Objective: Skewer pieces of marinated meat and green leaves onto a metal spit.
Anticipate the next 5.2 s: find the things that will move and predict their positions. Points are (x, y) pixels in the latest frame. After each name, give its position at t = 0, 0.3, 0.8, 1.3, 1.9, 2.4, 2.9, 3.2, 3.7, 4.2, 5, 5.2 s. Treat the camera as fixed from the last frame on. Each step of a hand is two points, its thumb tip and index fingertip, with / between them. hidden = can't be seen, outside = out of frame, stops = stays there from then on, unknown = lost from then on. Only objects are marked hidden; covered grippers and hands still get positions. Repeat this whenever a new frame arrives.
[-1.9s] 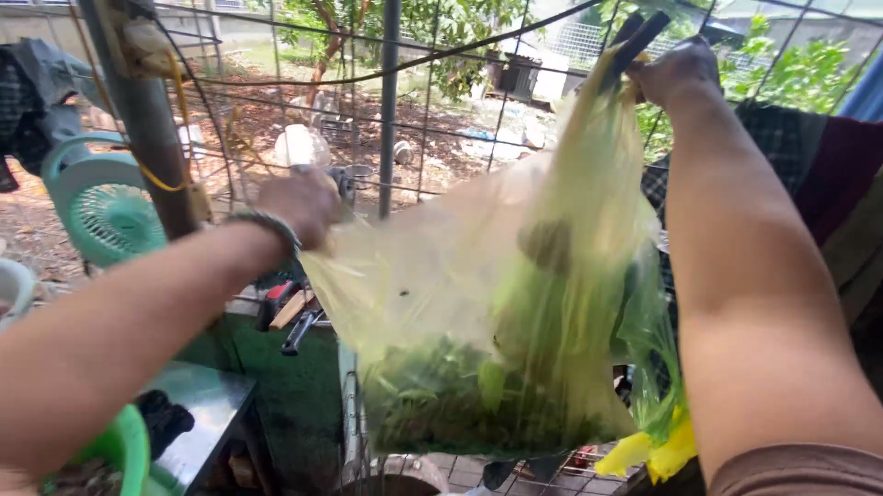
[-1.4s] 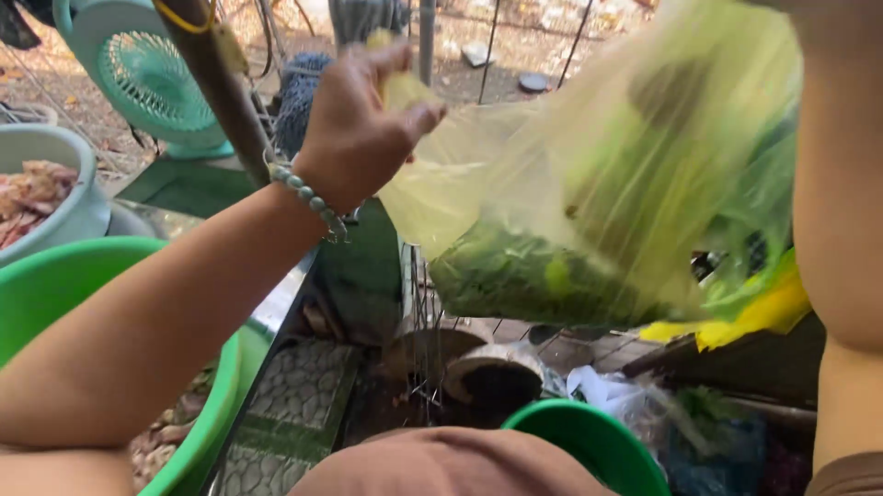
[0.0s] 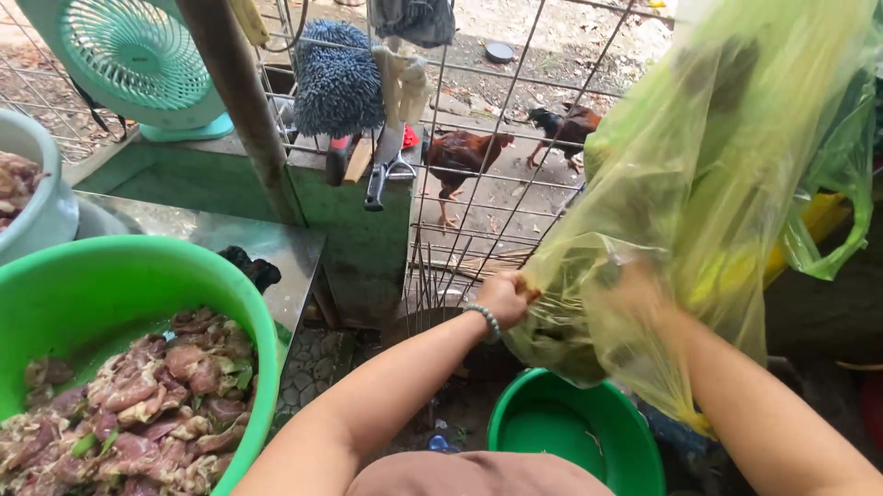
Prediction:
yellow plastic bag of leaves: (676, 220) (682, 219) (630, 208) (628, 210) (628, 219) (615, 207) (546, 329) stops
bunch of green leaves: hidden hidden (621, 240) (612, 207) (629, 202) (682, 191) (601, 161) (270, 368) (257, 339) stops
left hand: (538, 294)/(535, 290) (538, 310)/(540, 309) (481, 285)/(483, 285) (464, 269)/(464, 270) (466, 267)/(469, 270) (436, 248)/(439, 249) (443, 379)/(450, 369) outside outside outside (290, 383)/(282, 375) (394, 348)/(392, 337)
right hand: (577, 285)/(573, 274) (574, 289)/(573, 245) (588, 228)/(593, 195) (647, 199)/(634, 197) (644, 181)/(654, 154) (699, 210)/(703, 177) (624, 166)/(608, 167) (268, 397)/(248, 352) (156, 412)/(150, 337) (214, 343)/(235, 329) (477, 333)/(481, 341) (500, 339)/(501, 345)

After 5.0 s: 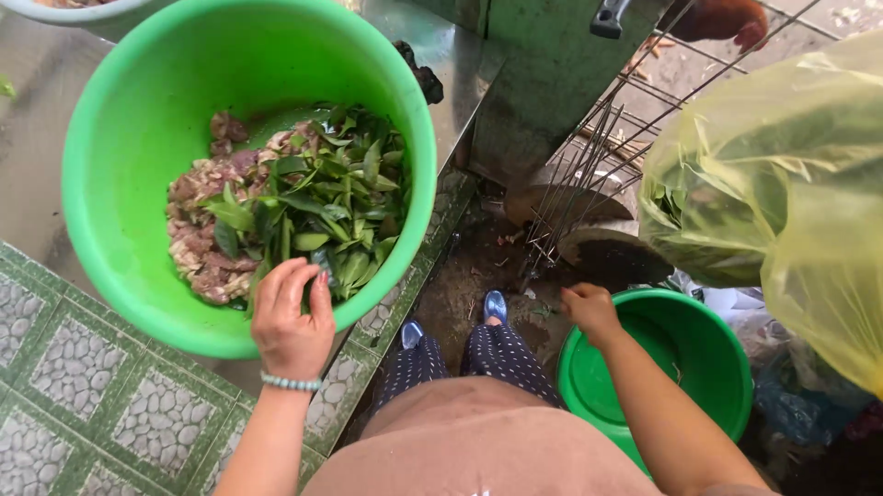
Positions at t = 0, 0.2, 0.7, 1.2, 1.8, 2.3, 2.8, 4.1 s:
three-pronged metal spit: hidden hidden hidden (579, 263) (583, 288) (582, 270) (586, 260) (498, 358)
left hand: (319, 279)/(311, 269) (450, 312)/(452, 302) (505, 368)/(505, 363) (485, 405)/(484, 401) (481, 392)/(480, 392) (472, 362)/(471, 363) (464, 373)/(462, 375) (483, 419)/(481, 407)
right hand: (562, 290)/(561, 300) (583, 301)/(580, 307) (625, 278)/(625, 274) (541, 289)/(542, 285) (562, 296)/(562, 303) (575, 281)/(576, 289) (559, 276)/(566, 284) (485, 422)/(473, 407)

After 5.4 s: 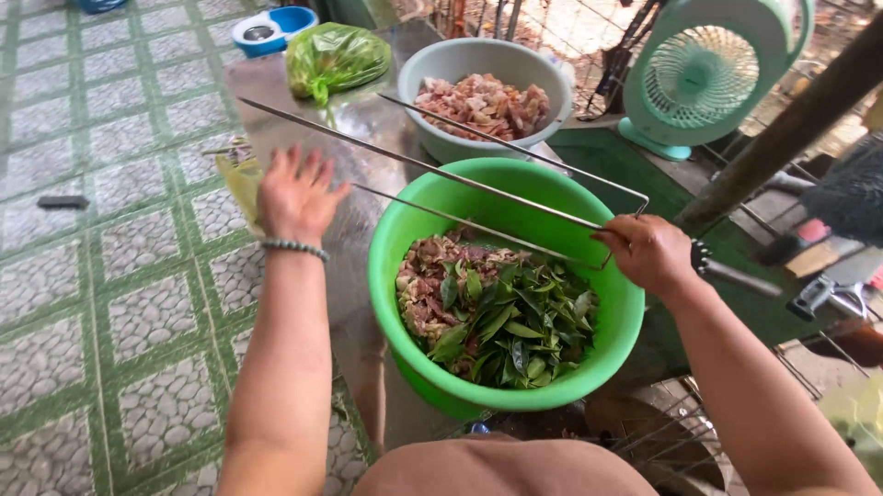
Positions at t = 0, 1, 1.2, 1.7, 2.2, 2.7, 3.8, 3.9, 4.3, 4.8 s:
three-pronged metal spit: (510, 196) (548, 153) stops
large green basin of marinated meat: (506, 282) (510, 238) (512, 237) (526, 237) stops
piece of marinated meat: hidden hidden hidden hidden (456, 205) (445, 218) (431, 229) (429, 232) (422, 230) (425, 222)
single green leaf: hidden hidden hidden hidden hidden (461, 241) (446, 222) (445, 224) (426, 229) hidden
left hand: (279, 147)/(301, 143) (375, 220)/(362, 199) (375, 222)/(362, 203) (377, 231)/(362, 215) (386, 219)/(368, 198) (442, 229)/(444, 226) (440, 239)/(441, 227) (440, 241)/(441, 227) (437, 239)/(438, 229) (423, 225)/(424, 216)
right hand: (599, 241)/(598, 238) (611, 179)/(624, 164) (550, 184)/(548, 182) (484, 180)/(466, 171) (464, 202)/(456, 195) (451, 216)/(455, 207) (445, 231)/(451, 212) (446, 232)/(450, 221) (443, 243)/(431, 225) (456, 205)/(455, 194)

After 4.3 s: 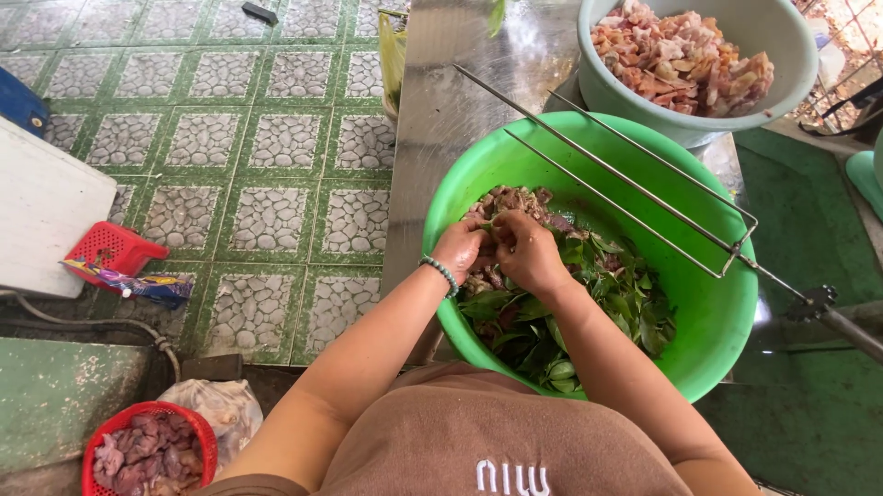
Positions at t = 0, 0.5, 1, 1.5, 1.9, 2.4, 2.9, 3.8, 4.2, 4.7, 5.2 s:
flat slice of marinated meat: hidden hidden hidden (500, 230) (497, 228) (484, 224) (497, 224) (492, 233) (504, 209) (481, 221) (487, 221)
left hand: (494, 238)/(497, 228) (488, 221)/(492, 212) (497, 230)/(497, 221) (484, 235)/(493, 217) (475, 220)/(496, 218) (477, 217)/(489, 218) (490, 231)/(497, 225) (480, 219)/(495, 216) (483, 228)/(488, 223) (482, 222)/(492, 222) (486, 217)/(486, 208)
right hand: (502, 247)/(496, 224) (527, 211)/(529, 198) (527, 199)/(528, 195) (518, 220)/(502, 216) (513, 213)/(506, 204) (494, 247)/(479, 219) (500, 244)/(502, 218) (512, 232)/(497, 212) (513, 209)/(505, 198) (483, 242)/(471, 210) (518, 229)/(519, 213)

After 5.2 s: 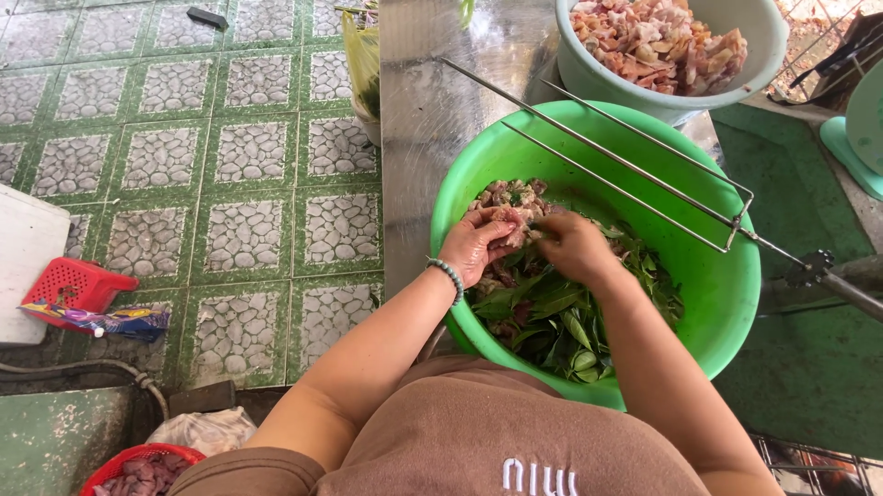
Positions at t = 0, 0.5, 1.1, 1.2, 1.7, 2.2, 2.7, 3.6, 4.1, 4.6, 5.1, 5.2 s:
three-pronged metal spit: (635, 168) (635, 168) (635, 168) (635, 168) (648, 191) (638, 203) (636, 196) (631, 208) stops
piece of marinated meat: (505, 227) (507, 230) (505, 223) (494, 222) (485, 137) (497, 148) (561, 180) (568, 178) stops
flat slice of marinated meat: (510, 229) (511, 234) (508, 228) (497, 225) (482, 138) (497, 148) (561, 180) (568, 178) stops
fatty piece of marinated meat: hidden hidden hidden hidden hidden hidden hidden (570, 235) (554, 243) (534, 237) (520, 226) (523, 229)
single green leaf: hidden (546, 243) (518, 218) (514, 214) (498, 135) hidden hidden hidden hidden hidden hidden hidden
left hand: (509, 224)/(508, 216) (505, 226)/(503, 214) (510, 228)/(507, 219) (507, 219)/(503, 211) (492, 143)/(481, 132) (502, 155)/(495, 144) (552, 198)/(545, 177) (555, 227)/(560, 214) (537, 250)/(540, 233) (520, 234)/(535, 234) (521, 230)/(523, 218) (522, 233)/(522, 219)
right hand: (541, 234)/(538, 216) (552, 243)/(548, 235) (546, 230)/(544, 214) (602, 217)/(614, 189) (685, 239)/(687, 244) (668, 250)/(674, 260) (660, 251)/(665, 257) (607, 257)/(612, 223) (567, 243)/(566, 230) (555, 252)/(543, 233) (546, 279)/(539, 269) (552, 269)/(546, 261)

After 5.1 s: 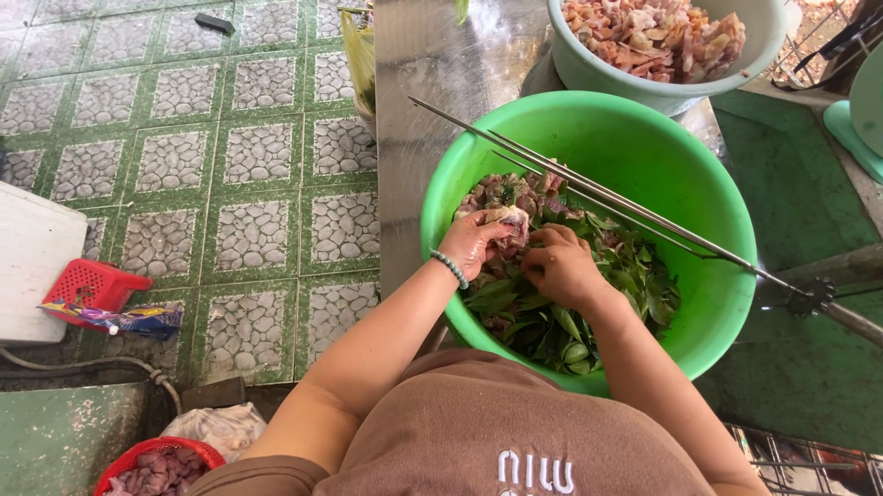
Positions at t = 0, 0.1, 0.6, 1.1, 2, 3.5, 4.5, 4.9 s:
fatty piece of marinated meat: (508, 223) (511, 226) (494, 202) (480, 198) (510, 222) (496, 146) (553, 213) (553, 213)
left hand: (508, 227)/(511, 215) (509, 230)/(509, 216) (500, 213)/(496, 198) (486, 208)/(478, 194) (499, 204)/(520, 211) (513, 146)/(491, 139) (476, 232)/(474, 230) (531, 248)/(542, 240)
right hand: (533, 276)/(526, 266) (538, 266)/(532, 258) (530, 218)/(531, 210) (495, 262)/(495, 249) (539, 228)/(522, 211) (714, 232)/(707, 241) (673, 278)/(704, 242) (625, 249)/(645, 223)

